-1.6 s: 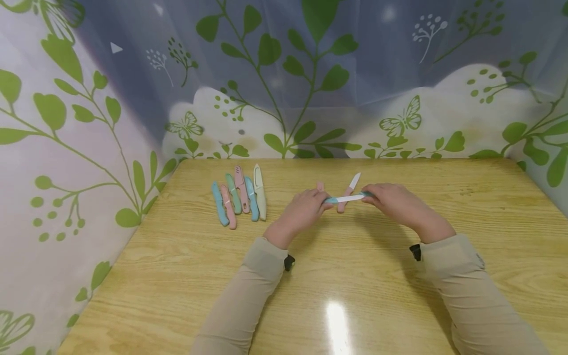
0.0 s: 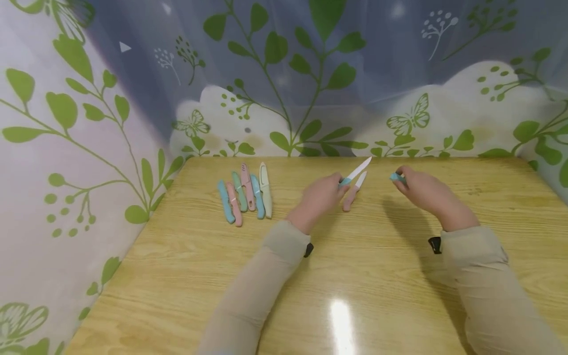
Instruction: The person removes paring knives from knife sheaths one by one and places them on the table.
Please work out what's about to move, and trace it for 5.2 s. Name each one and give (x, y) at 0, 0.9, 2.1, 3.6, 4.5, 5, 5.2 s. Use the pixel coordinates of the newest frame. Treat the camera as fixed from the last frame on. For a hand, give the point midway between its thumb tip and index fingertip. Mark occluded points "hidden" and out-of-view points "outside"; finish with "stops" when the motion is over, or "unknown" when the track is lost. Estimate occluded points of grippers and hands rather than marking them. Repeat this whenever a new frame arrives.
blue paring knife with white blade: (351, 177) (370, 183) (374, 176) (366, 196) stops
blue knife sheath: (397, 177) (403, 190) (399, 200) (397, 202) stops
cream-handled knife with gray blade: (267, 198) (267, 198) (267, 198) hidden (268, 183) (274, 180) (279, 178)
cream knife sheath: (264, 176) (264, 176) (264, 176) (264, 176) (266, 172) (272, 171) (283, 169)
left hand: (343, 186) (369, 194) (371, 194) (293, 175) (279, 191) (281, 191) (278, 184)
right hand: (388, 178) (394, 186) (391, 194) stops

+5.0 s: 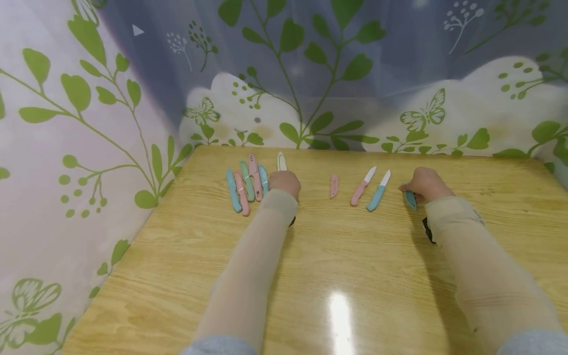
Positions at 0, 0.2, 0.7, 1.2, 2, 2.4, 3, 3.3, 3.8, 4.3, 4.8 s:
blue knife sheath: (410, 199) (410, 199) (413, 187) stops
cream-handled knife with gray blade: (283, 172) (287, 169) (297, 166) (313, 169) (344, 188) (349, 194) (350, 197) (353, 199) stops
cream knife sheath: (281, 162) (292, 160) (309, 156) (333, 159) (364, 182) (362, 191) (365, 196) (369, 198) (372, 201) stops
left hand: (289, 183) (286, 175) (294, 176) (310, 172) (338, 188) (346, 194) (350, 199) (352, 200) (353, 203) (356, 200) (357, 199)
right hand: (399, 192) (399, 192) (404, 188) (398, 176) (373, 182) (361, 194) (359, 201) (363, 202) stops

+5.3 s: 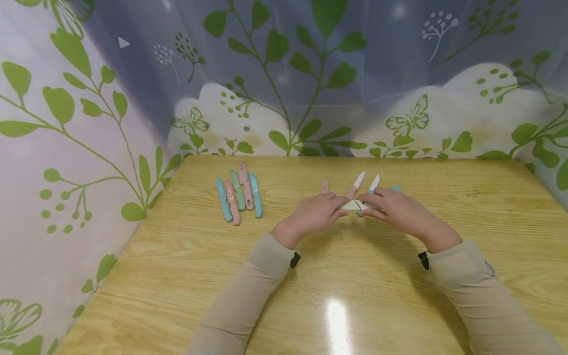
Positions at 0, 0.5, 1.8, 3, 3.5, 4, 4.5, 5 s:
cream knife sheath: (362, 206) (362, 206) (363, 206) (370, 204) (372, 204) stops

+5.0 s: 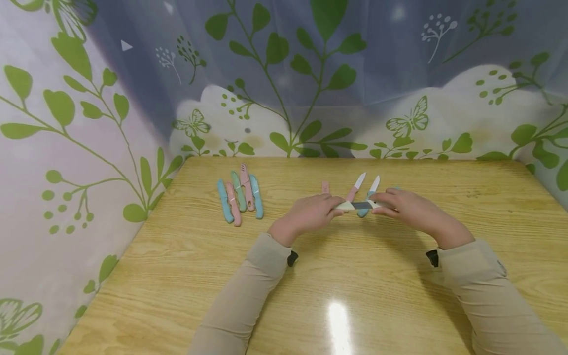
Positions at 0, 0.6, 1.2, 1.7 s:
cream-handled knife with gray blade: (350, 206) (348, 204) (341, 194) (340, 191)
cream knife sheath: (375, 205) (384, 201) (404, 188) (409, 181)
left hand: (342, 206) (338, 204) (331, 199) (331, 196)
right hand: (367, 206) (374, 201) (393, 189) (400, 179)

